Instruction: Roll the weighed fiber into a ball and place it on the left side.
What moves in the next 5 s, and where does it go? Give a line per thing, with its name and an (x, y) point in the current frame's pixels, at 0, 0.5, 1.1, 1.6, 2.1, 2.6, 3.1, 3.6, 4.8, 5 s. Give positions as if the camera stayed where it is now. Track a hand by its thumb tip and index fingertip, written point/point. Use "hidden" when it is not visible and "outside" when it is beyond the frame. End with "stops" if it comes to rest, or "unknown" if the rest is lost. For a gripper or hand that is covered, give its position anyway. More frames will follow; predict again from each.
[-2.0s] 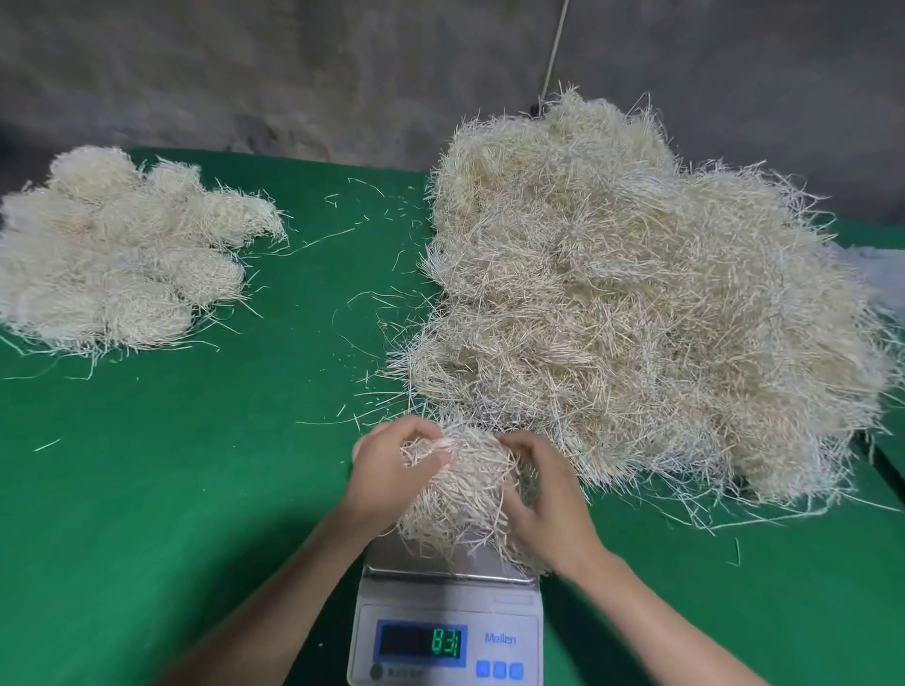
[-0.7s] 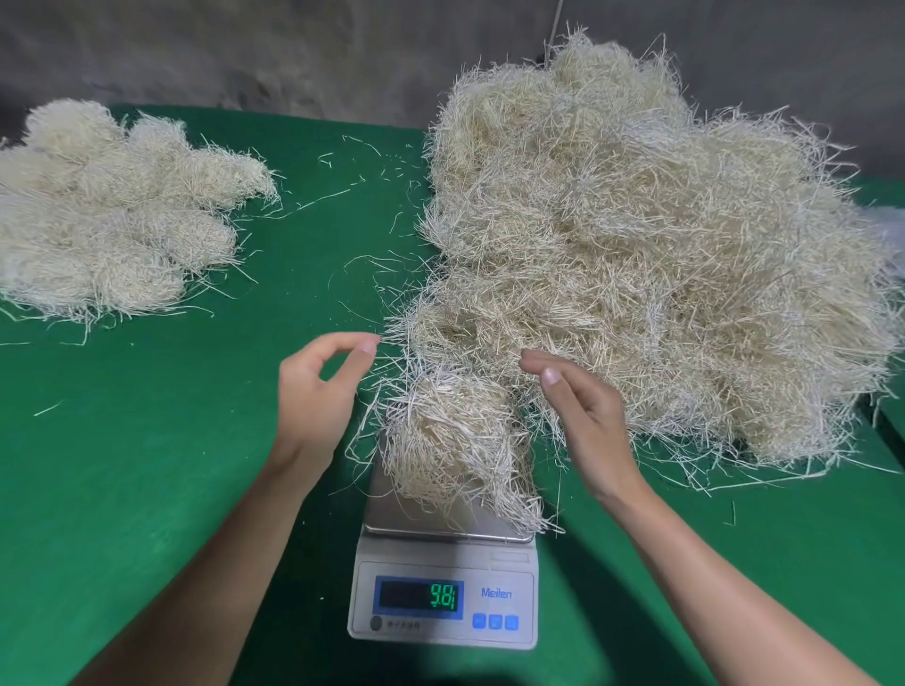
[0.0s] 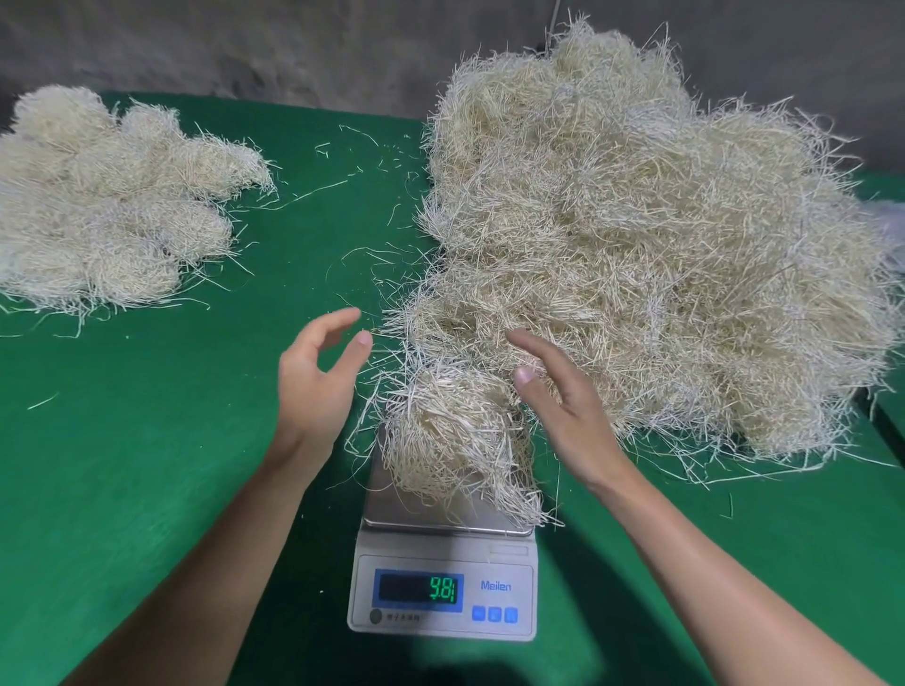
ball of pale straw fiber: (451, 436) (423, 446) (448, 298) (485, 313) (486, 295) (479, 340) (486, 324) (523, 318) (503, 297) (528, 339)
left hand: (363, 333)/(365, 308) (396, 379)/(406, 391) (426, 253)/(428, 262) (476, 254)/(513, 272) (399, 249)/(407, 250) (470, 287)/(497, 289) (468, 212)/(467, 212) (504, 249)/(519, 270) (467, 229)/(496, 267) (502, 268)/(507, 290)
right hand: (506, 367)/(500, 326) (431, 485)/(423, 414) (435, 319)/(493, 212) (474, 268)/(486, 234) (515, 220)/(493, 244) (459, 267)/(508, 199) (486, 259)/(481, 223) (551, 267)/(540, 257) (523, 287)/(517, 293) (534, 239)/(550, 287)

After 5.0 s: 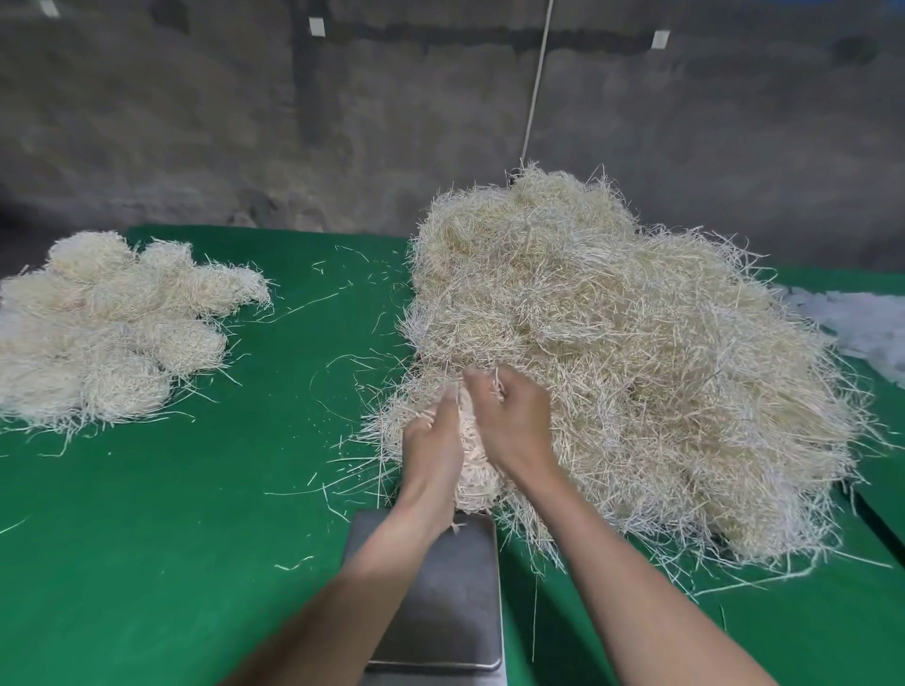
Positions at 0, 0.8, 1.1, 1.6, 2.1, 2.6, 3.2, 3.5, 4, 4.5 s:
ball of pale straw fiber: (474, 453) (474, 457) (484, 421) (440, 435) (449, 436) (467, 443) (450, 443) (428, 419) (458, 440) (449, 472)
left hand: (450, 385)/(460, 402) (488, 347)/(474, 355) (493, 379)/(461, 393) (421, 389)/(446, 416) (410, 340)/(417, 359) (424, 367)/(437, 403) (401, 353)/(401, 367) (386, 359)/(403, 397) (422, 422)/(426, 421) (431, 441)/(426, 438)
right hand: (474, 361)/(489, 403) (492, 362)/(468, 368) (547, 356)/(522, 373) (474, 407)/(460, 425) (451, 355)/(467, 349) (458, 373)/(448, 393) (432, 351)/(428, 347) (404, 392)/(407, 406) (465, 393)/(494, 398) (461, 404)/(446, 412)

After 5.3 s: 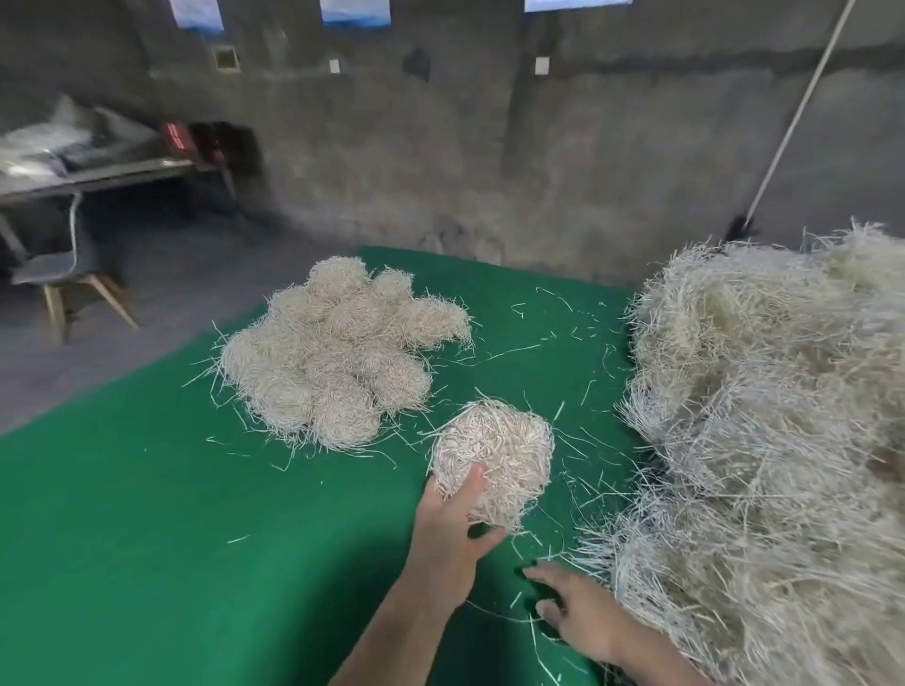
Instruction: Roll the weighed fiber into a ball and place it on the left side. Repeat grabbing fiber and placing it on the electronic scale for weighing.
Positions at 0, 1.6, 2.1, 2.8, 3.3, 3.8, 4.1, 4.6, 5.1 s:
ball of pale straw fiber: (492, 458) (434, 370) stops

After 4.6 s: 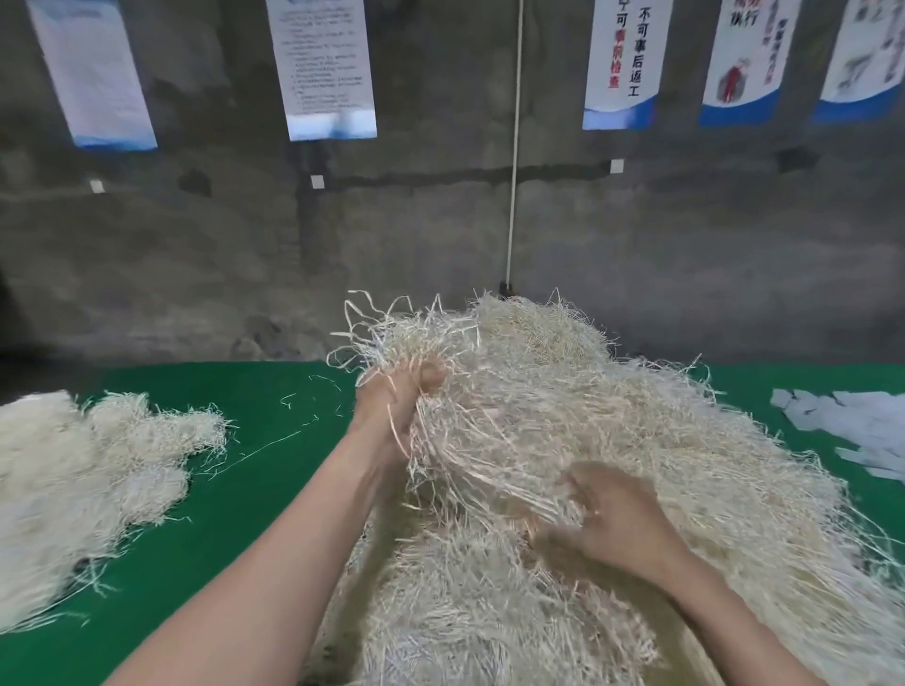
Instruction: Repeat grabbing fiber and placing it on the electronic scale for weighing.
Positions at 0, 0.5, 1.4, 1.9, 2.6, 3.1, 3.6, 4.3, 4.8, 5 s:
loose handful of pale straw fiber: (428, 382) (496, 484) (461, 415) (397, 415) (434, 381) (466, 442) (365, 359) (421, 375) (498, 377) (491, 403)
left hand: (447, 380)/(446, 372) (461, 530)/(452, 500) (424, 439)/(429, 436) (410, 408)/(418, 407) (457, 376)/(461, 375) (431, 442)/(435, 456) (379, 366)/(379, 372) (446, 388)/(437, 387) (496, 400)/(501, 392) (500, 418)/(489, 372)
right hand: (531, 524)/(550, 487) (529, 490)/(519, 455) (581, 464)/(580, 453) (538, 579)/(556, 600) (420, 507)/(427, 476) (497, 498)/(507, 508) (567, 552)/(563, 538) (582, 415)/(567, 377) (436, 372)/(471, 399) (479, 362)/(481, 381)

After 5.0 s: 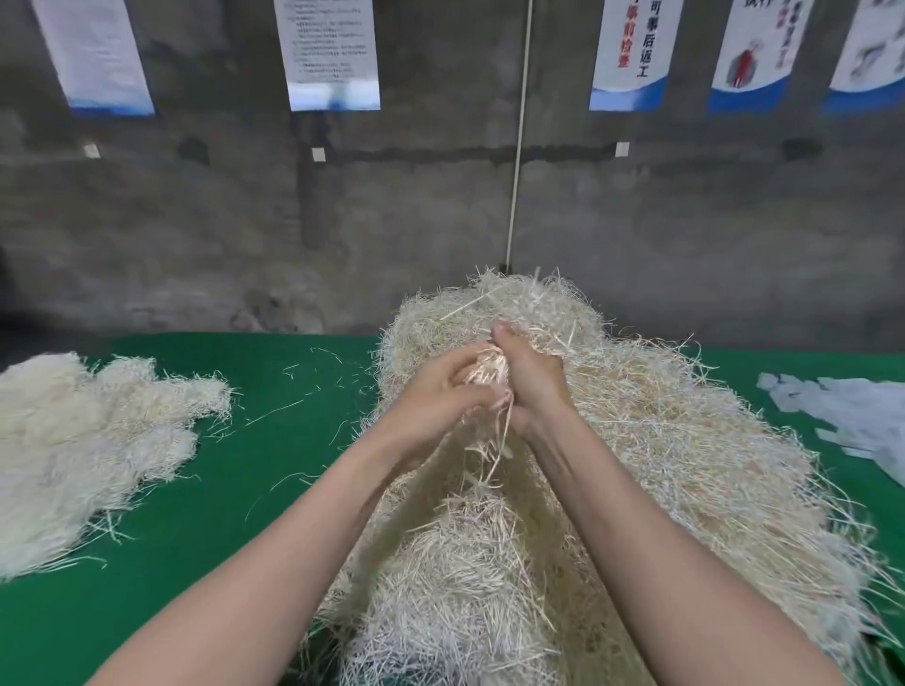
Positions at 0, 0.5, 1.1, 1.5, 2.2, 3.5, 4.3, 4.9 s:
loose handful of pale straw fiber: (495, 365) (526, 290) (464, 396) (432, 410) (541, 431) (474, 391) (432, 386) (436, 408)
left hand: (504, 377)/(495, 336) (455, 351)/(411, 318) (487, 354)/(498, 373) (433, 383)/(435, 360) (587, 390)/(553, 350) (451, 361)/(455, 365) (445, 362)/(447, 363) (422, 376)/(434, 376)
right hand: (485, 327)/(486, 346) (521, 248)/(520, 273) (438, 419)/(425, 411) (536, 451)/(542, 369) (600, 368)/(587, 367) (577, 431)/(550, 414) (531, 459)/(508, 413) (507, 423)/(523, 359)

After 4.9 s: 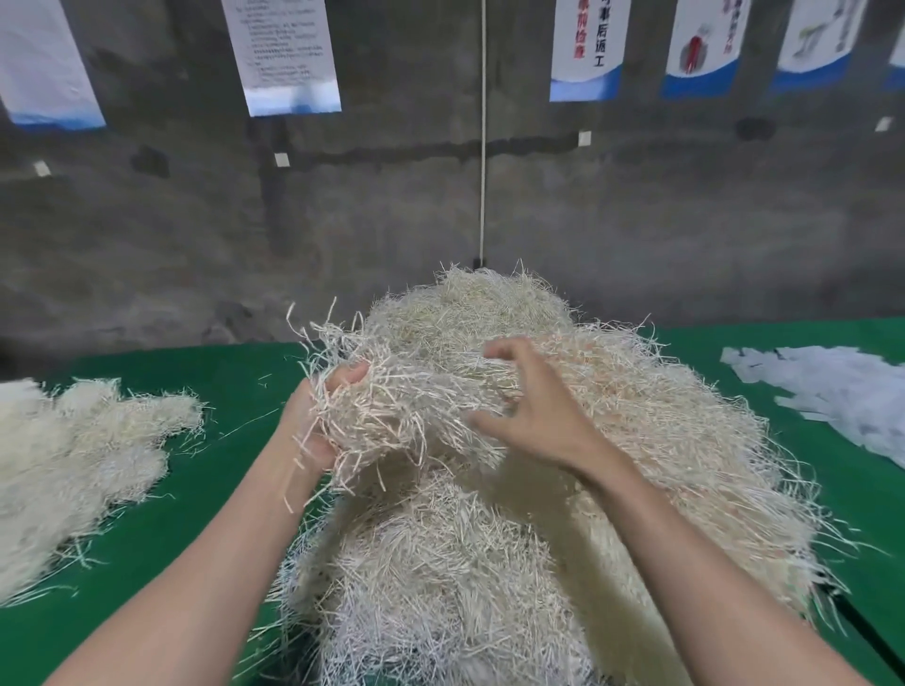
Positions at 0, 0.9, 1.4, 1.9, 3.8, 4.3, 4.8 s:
loose handful of pale straw fiber: (389, 403) (412, 413) (431, 400) (404, 404) (357, 365) (383, 389) (350, 361)
left hand: (372, 373)/(386, 372) (359, 408)/(382, 401) (394, 400)/(409, 348) (359, 374)/(364, 358) unknown
right hand: (457, 412)/(471, 349) (522, 444)/(506, 441) (461, 417)/(469, 419) (494, 504)/(489, 465) (409, 447)/(397, 427) (447, 392)/(455, 370) (448, 425)/(455, 447)

